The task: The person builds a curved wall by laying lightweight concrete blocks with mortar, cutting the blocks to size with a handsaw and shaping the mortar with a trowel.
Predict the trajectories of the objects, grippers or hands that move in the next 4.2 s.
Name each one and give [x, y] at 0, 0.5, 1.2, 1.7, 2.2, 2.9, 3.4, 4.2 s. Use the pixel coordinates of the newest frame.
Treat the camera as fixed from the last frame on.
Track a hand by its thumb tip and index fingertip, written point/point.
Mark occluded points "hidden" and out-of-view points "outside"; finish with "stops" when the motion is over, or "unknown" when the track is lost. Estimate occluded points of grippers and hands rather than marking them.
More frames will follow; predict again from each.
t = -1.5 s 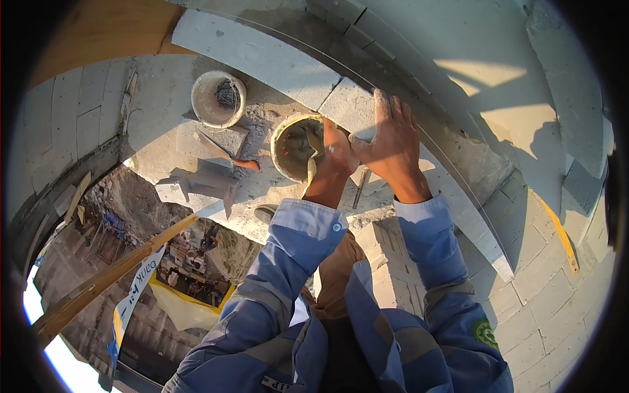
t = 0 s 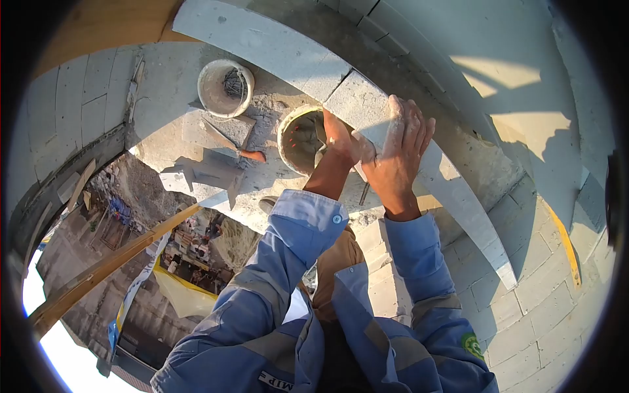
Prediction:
small cut lightweight concrete block: [362, 106] [364, 110] [368, 103] [371, 105] [369, 104] [372, 102] [361, 109] [244, 198]
left hand: [331, 97]/[357, 89] [350, 114]/[349, 106] [332, 167]/[334, 165] [305, 187]/[304, 181] [296, 201]/[295, 198] [292, 201]/[294, 196] [290, 203]/[290, 199] [267, 239]/[237, 219]
right hand: [359, 135]/[391, 99] [353, 130]/[384, 89] [352, 127]/[386, 88] [355, 127]/[394, 91] [355, 126]/[394, 89] [358, 125]/[390, 91] [349, 133]/[382, 96] [246, 207]/[267, 188]

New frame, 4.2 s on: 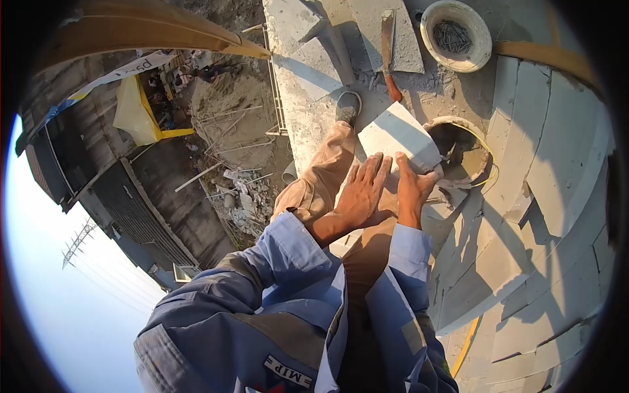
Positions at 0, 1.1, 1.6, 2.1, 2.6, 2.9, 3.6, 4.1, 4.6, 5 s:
small cut lightweight concrete block: [398, 140] [315, 73] [315, 67] [316, 66] [320, 69] stops
handsaw with orange handle: [388, 61] [386, 59] [337, 78] [329, 77] [327, 76] [339, 67] [340, 63] [329, 61] [327, 61] [337, 64]
left hand: [389, 206]/[386, 158] [304, 95]/[302, 62] [307, 70]/[300, 67] [305, 61]/[298, 69] stops
right hand: [399, 155]/[425, 161] [382, 77]/[391, 73] [332, 124]/[334, 126] [329, 118]/[328, 122] [325, 109]/[328, 120] [337, 97]/[337, 111] [337, 94]/[337, 108] [331, 94]/[332, 107] [336, 94]/[337, 106] [338, 95]/[338, 107]

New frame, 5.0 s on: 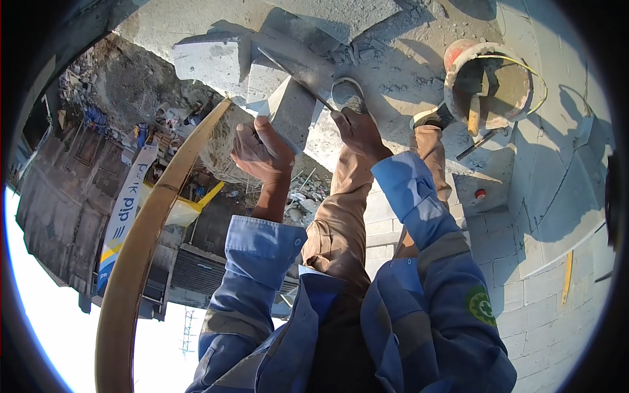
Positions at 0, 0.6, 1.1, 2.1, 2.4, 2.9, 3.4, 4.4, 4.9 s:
small cut lightweight concrete block: [290, 113] [291, 113] [292, 112] [292, 111] [293, 111] [295, 116] [337, 136] [604, 198] hidden
handsaw with orange handle: [302, 84] [298, 83] [306, 87] [299, 87] [303, 85] [308, 10] outside stops
left hand: [262, 122]/[262, 135] [260, 117]/[262, 132] [260, 119]/[263, 134] [260, 116]/[263, 128] [260, 119]/[265, 128] [306, 145]/[263, 121] [347, 164]/[296, 150] [595, 220]/[588, 169] unknown
right hand: [332, 112]/[342, 120] [334, 113]/[341, 119] [339, 119]/[348, 124] [330, 118]/[338, 125] [334, 112]/[340, 120] [328, 52]/[347, 33] [415, 178]/[429, 158] unknown

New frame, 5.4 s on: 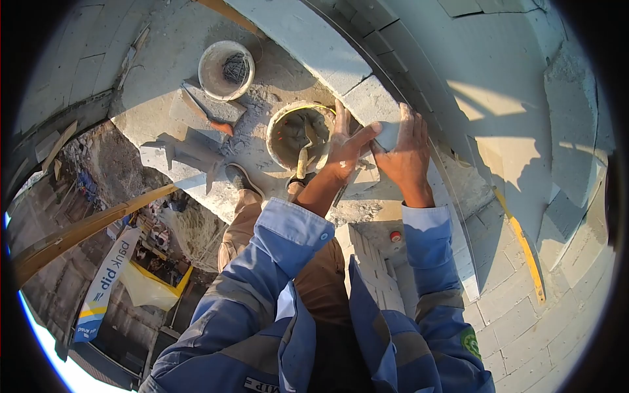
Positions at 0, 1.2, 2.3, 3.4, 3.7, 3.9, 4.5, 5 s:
small cut lightweight concrete block: [374, 109] [185, 197] [209, 201] [211, 194] [218, 195] [223, 196] [227, 196] [230, 198]
mortar trowel with wooden handle: [306, 147] [307, 143] [356, 121] [303, 148] [343, 146] [331, 125] [346, 130] [274, 139]
left hand: [380, 129]/[347, 104] [184, 209]/[169, 210] [205, 217]/[188, 204] [208, 207]/[191, 197] [213, 211]/[195, 197] [219, 211]/[202, 198] [224, 212]/[204, 197] [227, 215]/[208, 201]
right hand: [377, 139]/[403, 104] [278, 163]/[289, 154] [320, 133]/[326, 135] [270, 162]/[286, 161] [300, 163]/[313, 164] [314, 149]/[314, 142] [329, 146]/[327, 148] [268, 172]/[271, 174]

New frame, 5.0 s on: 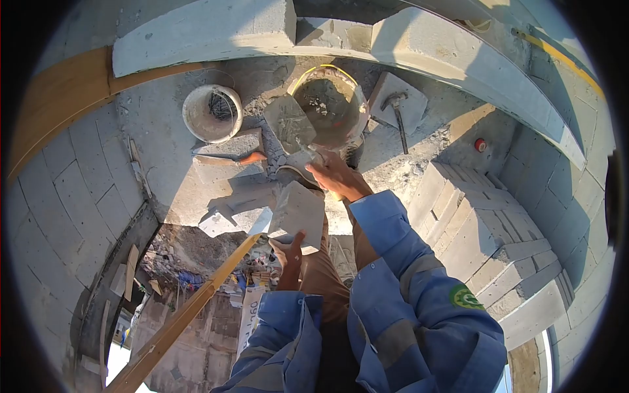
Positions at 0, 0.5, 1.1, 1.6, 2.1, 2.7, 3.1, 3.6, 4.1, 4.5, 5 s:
small cut lightweight concrete block: [297, 214] [296, 212] [298, 206] [296, 213] [306, 200] [291, 211] [290, 210] [295, 168] [280, 178] [301, 155] [310, 143]
mortar trowel with wooden handle: [295, 133] [324, 54] [355, 81] [335, 67] [347, 91] [352, 46] [351, 123] [327, 125] [322, 124] [331, 129] [332, 136]
left hand: [303, 232]/[279, 231] [301, 229]/[279, 229] [303, 224]/[282, 220] [301, 228]/[278, 227] [313, 214]/[289, 215] [297, 225]/[275, 226] [297, 223]/[277, 224] [310, 183]/[286, 191] [295, 199]/[264, 194] [307, 182]/[280, 159] [322, 164]/[287, 148]
right hand: [308, 167]/[315, 166] [325, 77]/[325, 87] [357, 118]/[358, 121] [333, 105]/[334, 109] [336, 119]/[331, 119] [322, 81]/[338, 75] [355, 161]/[366, 142] [335, 138]/[338, 137] [340, 153]/[339, 144] [362, 149]/[355, 136] [367, 166]/[361, 150]

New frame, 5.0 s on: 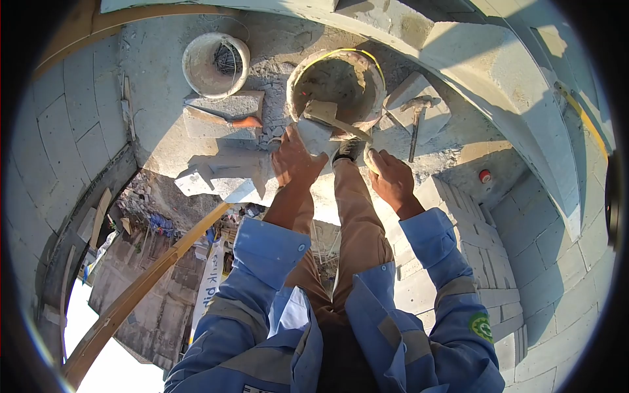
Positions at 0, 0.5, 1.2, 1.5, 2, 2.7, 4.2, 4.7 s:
mortar trowel with wooden handle: [343, 127] [342, 123] [344, 112] [341, 121] [341, 163] [350, 103] [338, 139] [340, 163]
left hand: [322, 155]/[288, 126] [321, 154]/[287, 131] [316, 161]/[282, 133] [323, 157]/[294, 129] [324, 153]/[296, 128] [312, 168]/[283, 134] [320, 158]/[288, 130] [330, 152]/[294, 127]
right hand: [372, 170]/[371, 152] [365, 172]/[368, 153] [358, 153]/[365, 137] [361, 165]/[364, 147] [367, 204]/[372, 185] [375, 136]/[373, 120] [371, 180]/[370, 158] [364, 199]/[370, 181]

